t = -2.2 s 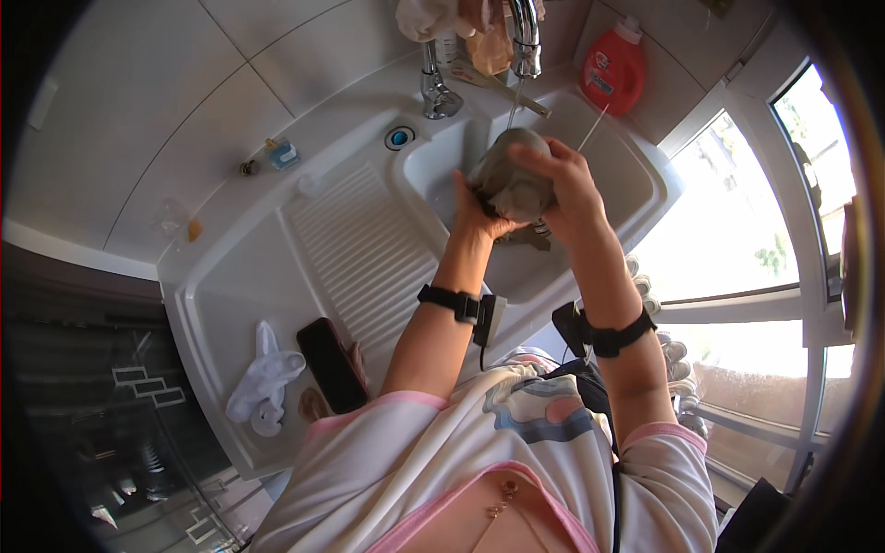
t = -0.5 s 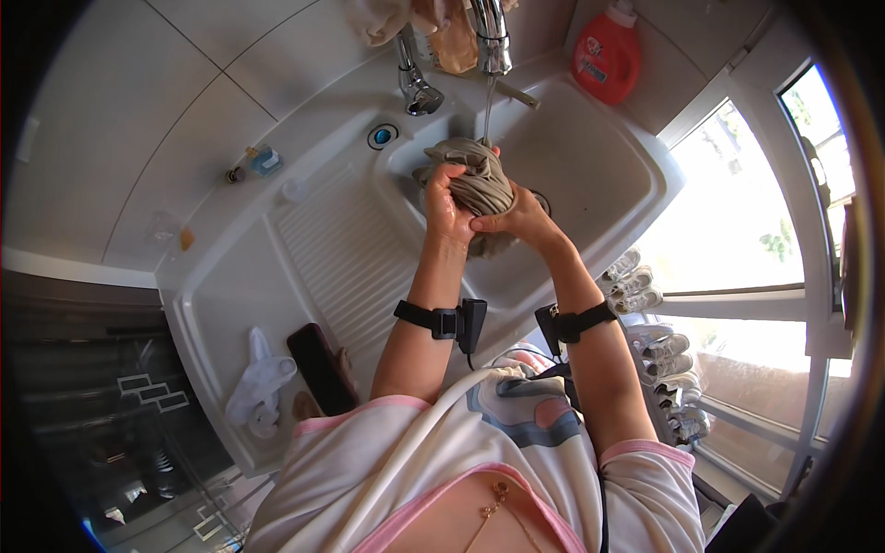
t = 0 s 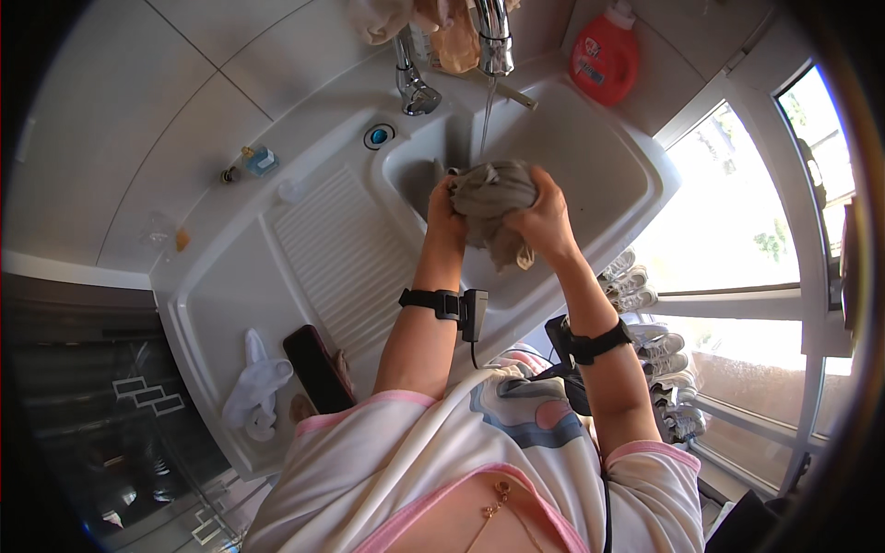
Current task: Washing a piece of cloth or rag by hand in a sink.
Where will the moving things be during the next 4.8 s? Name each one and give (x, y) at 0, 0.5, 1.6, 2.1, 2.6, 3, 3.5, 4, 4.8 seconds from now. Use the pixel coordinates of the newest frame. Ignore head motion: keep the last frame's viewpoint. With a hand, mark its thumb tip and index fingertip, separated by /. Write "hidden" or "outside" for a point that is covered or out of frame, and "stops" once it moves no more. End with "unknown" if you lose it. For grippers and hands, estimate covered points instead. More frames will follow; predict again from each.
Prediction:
khaki cloth with stiff brim: (494, 202) (460, 188) (482, 170) (494, 177) (499, 170) (496, 136) (493, 181) (497, 187) (468, 162)
left hand: (445, 167)/(474, 168) (447, 158)/(470, 163) (503, 205)/(495, 198) (468, 150)/(463, 158) (450, 138)/(460, 143) (455, 126)/(472, 139) (460, 155)/(464, 170) (471, 160)/(494, 169) (453, 157)/(487, 156)
right hand: (509, 207)/(516, 169) (449, 195)/(458, 168) (491, 164)/(486, 168) (501, 190)/(498, 171) (493, 165)/(489, 155) (487, 129)/(483, 145) (510, 130)/(500, 129) (534, 139)/(516, 136) (462, 197)/(457, 179)

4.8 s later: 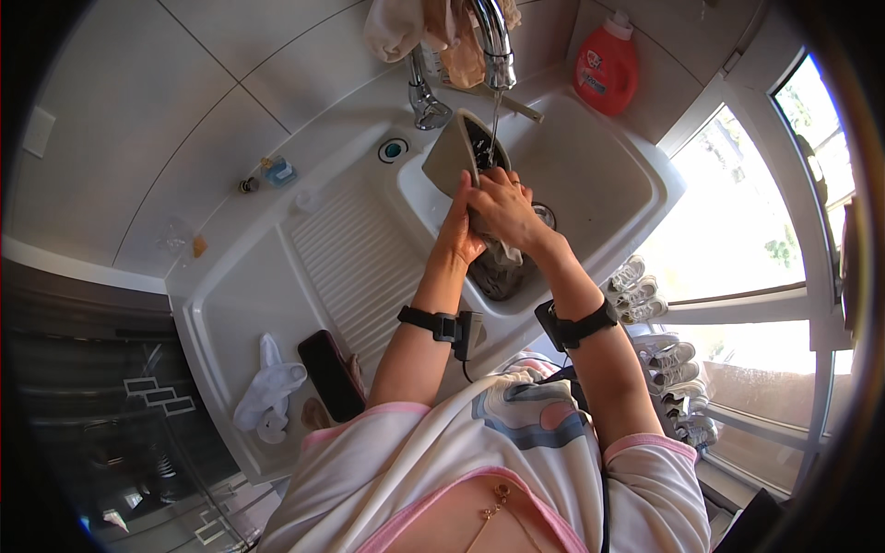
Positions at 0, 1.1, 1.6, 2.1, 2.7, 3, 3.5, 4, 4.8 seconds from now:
khaki cloth with stiff brim: (477, 173) (498, 199) (542, 197) (501, 188) (499, 146) (487, 179) (494, 175) (503, 156) (482, 183)
left hand: (462, 168)/(495, 167) (454, 153)/(469, 156) (500, 180)/(532, 189) (492, 160)/(476, 147) (500, 129)/(492, 104) (472, 143)/(462, 126) (485, 173)/(473, 149) (496, 189)/(479, 158) (460, 184)/(476, 188)
right hand: (471, 207)/(466, 189) (534, 175)/(542, 144) (563, 136)/(560, 133) (553, 160)/(543, 158) (492, 168)/(510, 133) (495, 172)/(498, 152) (502, 157)/(499, 137) (531, 126)/(526, 99) (451, 195)/(471, 175)

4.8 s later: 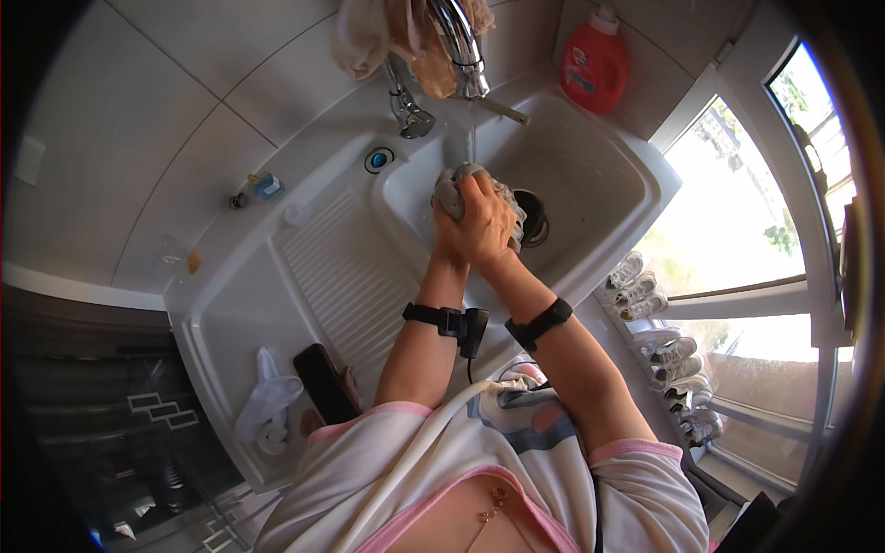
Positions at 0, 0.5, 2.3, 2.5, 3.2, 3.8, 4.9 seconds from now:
khaki cloth with stiff brim: (470, 191) (484, 213) (484, 217) (482, 223) (513, 186) (477, 184) (481, 197)
left hand: (449, 192)/(466, 195) (469, 171)/(479, 168) (460, 171)/(466, 171) (444, 161)/(458, 165) (500, 228)/(492, 210) (431, 168)/(463, 157) (446, 169)/(452, 159)
right hand: (438, 205)/(458, 184) (484, 187)/(474, 163) (485, 171)/(491, 168) (480, 179)/(487, 178) (537, 136)/(523, 134) (481, 198)/(493, 167) (483, 149)/(495, 141)

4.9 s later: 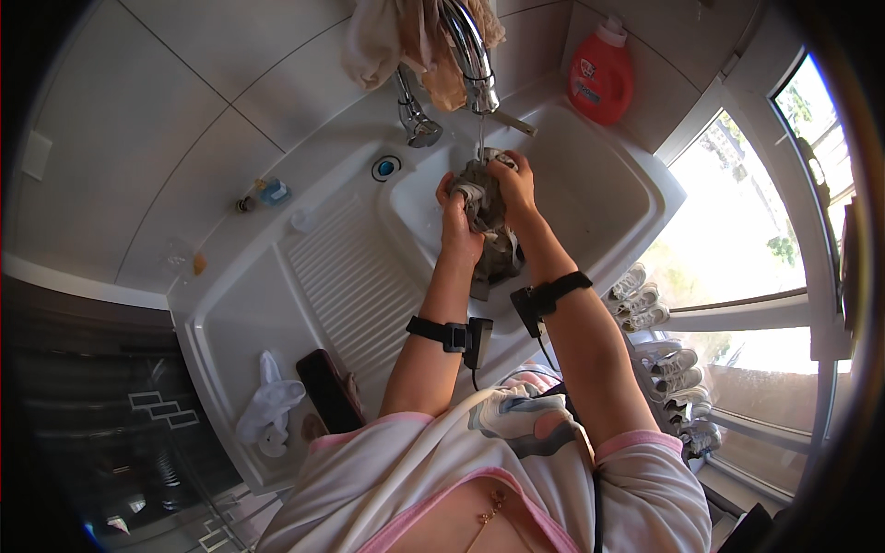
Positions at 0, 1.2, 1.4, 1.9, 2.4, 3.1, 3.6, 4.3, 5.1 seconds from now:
khaki cloth with stiff brim: (485, 207) (486, 217) (490, 243) (498, 258) (488, 220) (493, 209) (493, 205) (495, 210) (497, 178)
left hand: (451, 179)/(457, 169) (415, 185)/(440, 185) (428, 182)/(446, 185) (471, 223)/(455, 206) (477, 193)/(473, 173) (443, 152)/(434, 158) (424, 121)/(430, 132) (412, 126)/(422, 140) (517, 229)/(469, 143)
right hand: (488, 160)/(500, 151) (527, 155)/(486, 177) (506, 190)/(490, 204) (515, 222)/(511, 180) (496, 219)/(498, 166) (505, 156)/(507, 138) (509, 156)/(509, 135) (511, 170)/(511, 150) (509, 153)/(503, 121)

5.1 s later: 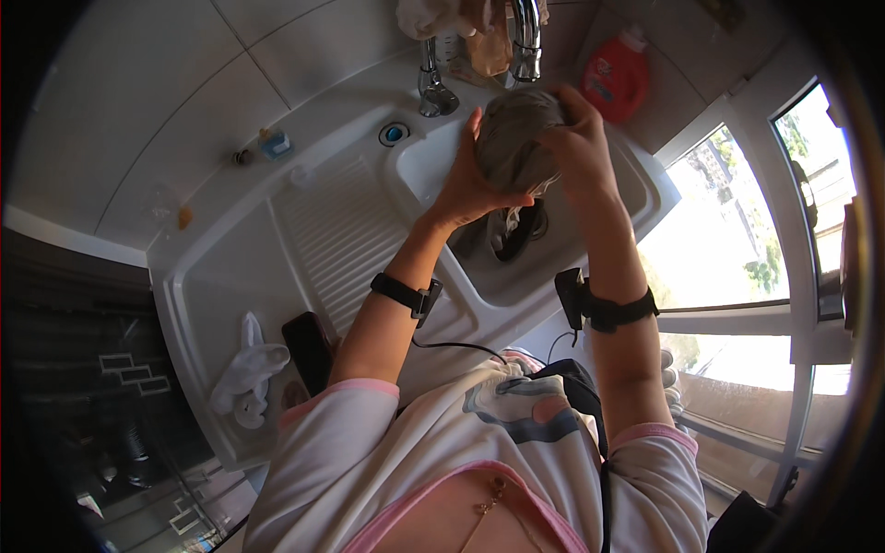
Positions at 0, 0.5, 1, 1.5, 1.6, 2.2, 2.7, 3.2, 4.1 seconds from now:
khaki cloth with stiff brim: (517, 149) (523, 142) (492, 167) (512, 117) (497, 134) (512, 175) (474, 197) (472, 187) (486, 197)
left hand: (531, 201)/(490, 116) (477, 150)/(481, 140) (471, 135)/(474, 119) (476, 77)/(497, 61) (435, 104)/(451, 86) (465, 162)/(529, 176) (489, 163)/(505, 166) (505, 183)/(507, 181) (504, 206)/(507, 214)
right hand: (535, 125)/(532, 97) (568, 128)/(569, 95) (515, 206)/(526, 160) (516, 179)/(520, 168) (549, 159)/(546, 151) (527, 171)/(530, 140) (526, 227)/(531, 168) (495, 233)/(507, 218) (481, 259)/(476, 242)

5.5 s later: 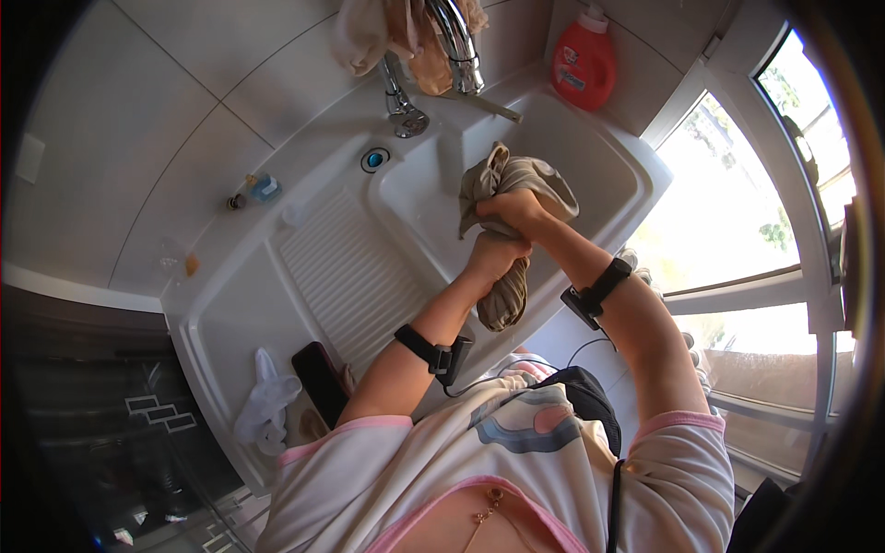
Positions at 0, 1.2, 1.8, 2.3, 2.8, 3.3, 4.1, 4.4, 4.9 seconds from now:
khaki cloth with stiff brim: (512, 207) (476, 243) (477, 217) (480, 215) (447, 192) (473, 200) (489, 213) (514, 202) (524, 190)
left hand: (529, 240)/(525, 242) (490, 241)/(504, 238) (524, 252)/(523, 239) (503, 228)/(493, 202) (486, 191)/(478, 166) (494, 209)/(490, 192) (486, 224)/(510, 226) (505, 221)/(527, 234) (538, 243)/(533, 231)
right hand: (476, 205)/(483, 199) (497, 191)/(465, 213) (472, 211)/(473, 191) (476, 221)/(492, 173) (469, 225)/(494, 187) (477, 262)/(469, 244) (536, 191)/(492, 231) (524, 182)/(481, 158) (489, 188)/(496, 173)

